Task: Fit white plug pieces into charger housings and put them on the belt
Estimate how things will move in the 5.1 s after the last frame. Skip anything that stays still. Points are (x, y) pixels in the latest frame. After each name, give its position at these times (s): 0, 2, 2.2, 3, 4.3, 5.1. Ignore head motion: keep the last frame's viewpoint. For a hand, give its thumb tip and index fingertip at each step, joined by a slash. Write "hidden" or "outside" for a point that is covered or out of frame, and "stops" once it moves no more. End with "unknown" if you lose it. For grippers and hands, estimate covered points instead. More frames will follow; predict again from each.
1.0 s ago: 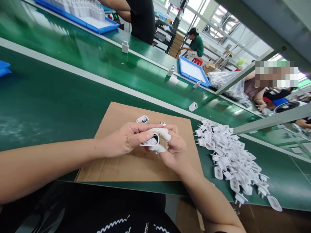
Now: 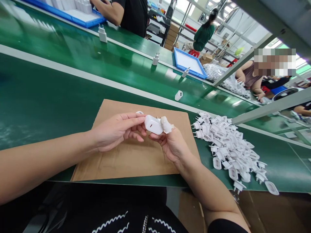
white charger housing: (154, 125) hidden (118, 88) stops
white charger housing: (179, 96) (179, 96) (179, 96) (179, 109) (167, 134) (163, 134)
white two-pin plug piece: hidden (178, 131) (186, 131) (184, 127) (176, 131) (167, 132)
right hand: (156, 117)/(151, 123) (178, 135)/(179, 132) (180, 133)/(186, 124) (181, 128)/(182, 119) (176, 131)/(175, 126) (173, 135)/(170, 141)

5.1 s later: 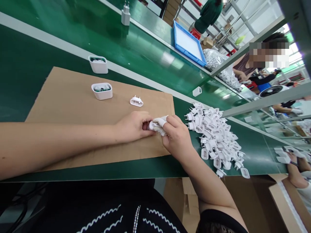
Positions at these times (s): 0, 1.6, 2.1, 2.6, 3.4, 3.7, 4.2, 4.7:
white charger housing: (154, 126) hidden hidden outside stops
white charger housing: (197, 92) (197, 92) (188, 91) (178, 90) (179, 112) (194, 112) (178, 120) (166, 123)
white two-pin plug piece: (158, 124) hidden hidden hidden (114, 26) stops
white two-pin plug piece: hidden (211, 119) (211, 121) (212, 123) hidden hidden (251, 123) (197, 126)
right hand: (165, 127)/(161, 134) (181, 113)/(183, 106) unknown

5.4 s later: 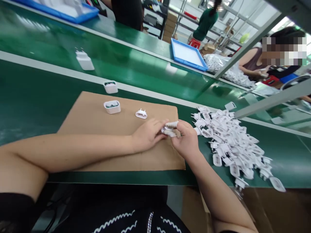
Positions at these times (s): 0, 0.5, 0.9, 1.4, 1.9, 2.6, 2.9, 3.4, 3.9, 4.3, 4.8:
white charger housing: (111, 87) (111, 87) (111, 87) (114, 84) (132, 103) (149, 138) (149, 141) (148, 145) (147, 146) (152, 141) (152, 139)
white charger housing: (164, 130) (153, 86) (111, 73) (66, 59) (66, 59) (66, 59) (66, 59) (66, 59) hidden hidden hidden
white two-pin plug piece: (168, 129) (150, 75) (100, 62) (62, 51) (62, 51) (62, 51) (62, 51) (62, 51) hidden hidden hidden
white two-pin plug piece: hidden hidden (197, 121) (194, 120) (177, 123) (164, 140) (165, 142) (164, 145) (163, 146) (166, 145) (165, 149)
left hand: (167, 135)/(170, 123) (153, 92)/(151, 83) unknown
right hand: (172, 131)/(168, 130) (179, 122)/(184, 111) (199, 125)/(198, 118) (195, 124)/(194, 114) (173, 124)/(178, 116) (149, 148)/(152, 132) (150, 148)/(151, 134) (150, 151)/(151, 138) (148, 152)/(150, 147) (155, 136)/(161, 145) (158, 133)/(155, 145)

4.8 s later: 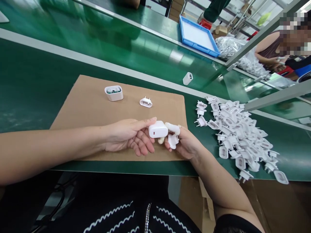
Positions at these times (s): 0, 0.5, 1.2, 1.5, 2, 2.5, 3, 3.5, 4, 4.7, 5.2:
white charger housing: (158, 129) (158, 125) (157, 127) (156, 127) (150, 128) (149, 128) (151, 128) (121, 50) (104, 42) (60, 20) (60, 20)
white charger housing: (188, 78) (188, 78) (188, 78) (188, 78) (188, 78) (188, 78) (188, 78) (188, 78) (188, 78) (148, 84) (154, 110)
white two-pin plug piece: (173, 140) (173, 137) (168, 120) (160, 121) (146, 125) (144, 126) (150, 126) (116, 37) (98, 28) (51, 5) (51, 5)
white two-pin plug piece: hidden hidden hidden hidden hidden hidden hidden hidden (200, 105) (180, 114) (178, 117)
left hand: (158, 117)/(156, 142) (160, 121)/(158, 135) (157, 134)/(158, 127) (157, 135)/(159, 127) (157, 133)/(153, 133) (156, 133)/(155, 132) (156, 132)/(151, 132) (125, 63)/(120, 53) (115, 57)/(118, 32) (145, 59)/(162, 76) (159, 117)/(161, 103)
right hand: (166, 123)/(161, 136) (171, 121)/(164, 131) (169, 120)/(170, 114) (166, 125)/(169, 121) (160, 127)/(158, 130) (164, 127)/(154, 128) (163, 128)/(154, 127) (193, 108)/(198, 99) (198, 108)/(199, 103) (174, 116)/(173, 105) (172, 119)/(171, 110)

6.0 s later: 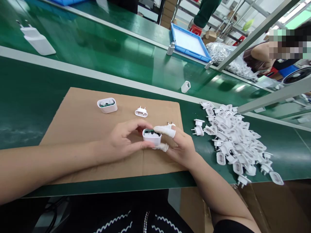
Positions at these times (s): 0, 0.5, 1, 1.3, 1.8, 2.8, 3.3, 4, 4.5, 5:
white charger housing: (152, 137) (157, 150) (156, 134) (157, 136) (157, 136) (158, 141) (149, 140) (146, 141) (152, 140) (150, 140)
white charger housing: (186, 87) (186, 87) (186, 87) (186, 87) (186, 87) (186, 87) (186, 87) (186, 87) (186, 87) (101, 61)
left hand: (153, 145)/(154, 129) (153, 164)/(168, 140) (158, 133)/(158, 140) (159, 129)/(155, 143) (157, 133)/(156, 136) (149, 147)/(159, 139) (152, 143)/(161, 132) (154, 143)/(154, 136) (156, 134)/(152, 135) (113, 69)/(103, 56)
right hand: (155, 145)/(154, 128) (161, 156)/(162, 139) (157, 142)/(158, 134) (162, 133)/(161, 141) (159, 147)/(159, 132) (162, 143)/(163, 136) (162, 142)/(155, 137) (151, 147)/(146, 141) (157, 138)/(152, 140) (177, 132)/(171, 122)

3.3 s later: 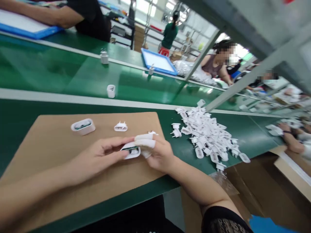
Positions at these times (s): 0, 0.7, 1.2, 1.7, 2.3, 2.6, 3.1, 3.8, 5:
white charger housing: (131, 151) (130, 153) (135, 151) (133, 151) (133, 151) (139, 137) (141, 131) stops
white charger housing: (111, 91) (111, 91) (111, 91) (75, 86) (109, 147) (106, 144) (109, 144) (107, 151) (118, 153)
white two-pin plug piece: (153, 133) (153, 133) (153, 133) (154, 137) (143, 144) (142, 141) (146, 136) (145, 143) (128, 150)
left hand: (131, 152)/(139, 140) (135, 152)/(136, 146) (132, 143)/(131, 145) (89, 92)/(78, 82) (128, 151)/(117, 133) (124, 149)/(115, 127) (113, 121)/(127, 139) (128, 155)/(116, 147) (133, 157)/(127, 155)
right hand: (142, 149)/(132, 145) (134, 157)/(129, 152) (138, 147)/(134, 151) (158, 138)/(151, 130) (139, 154)/(141, 142) (138, 147)/(136, 142) (141, 142)/(149, 126) (141, 145)/(137, 134) (131, 150)/(125, 147)

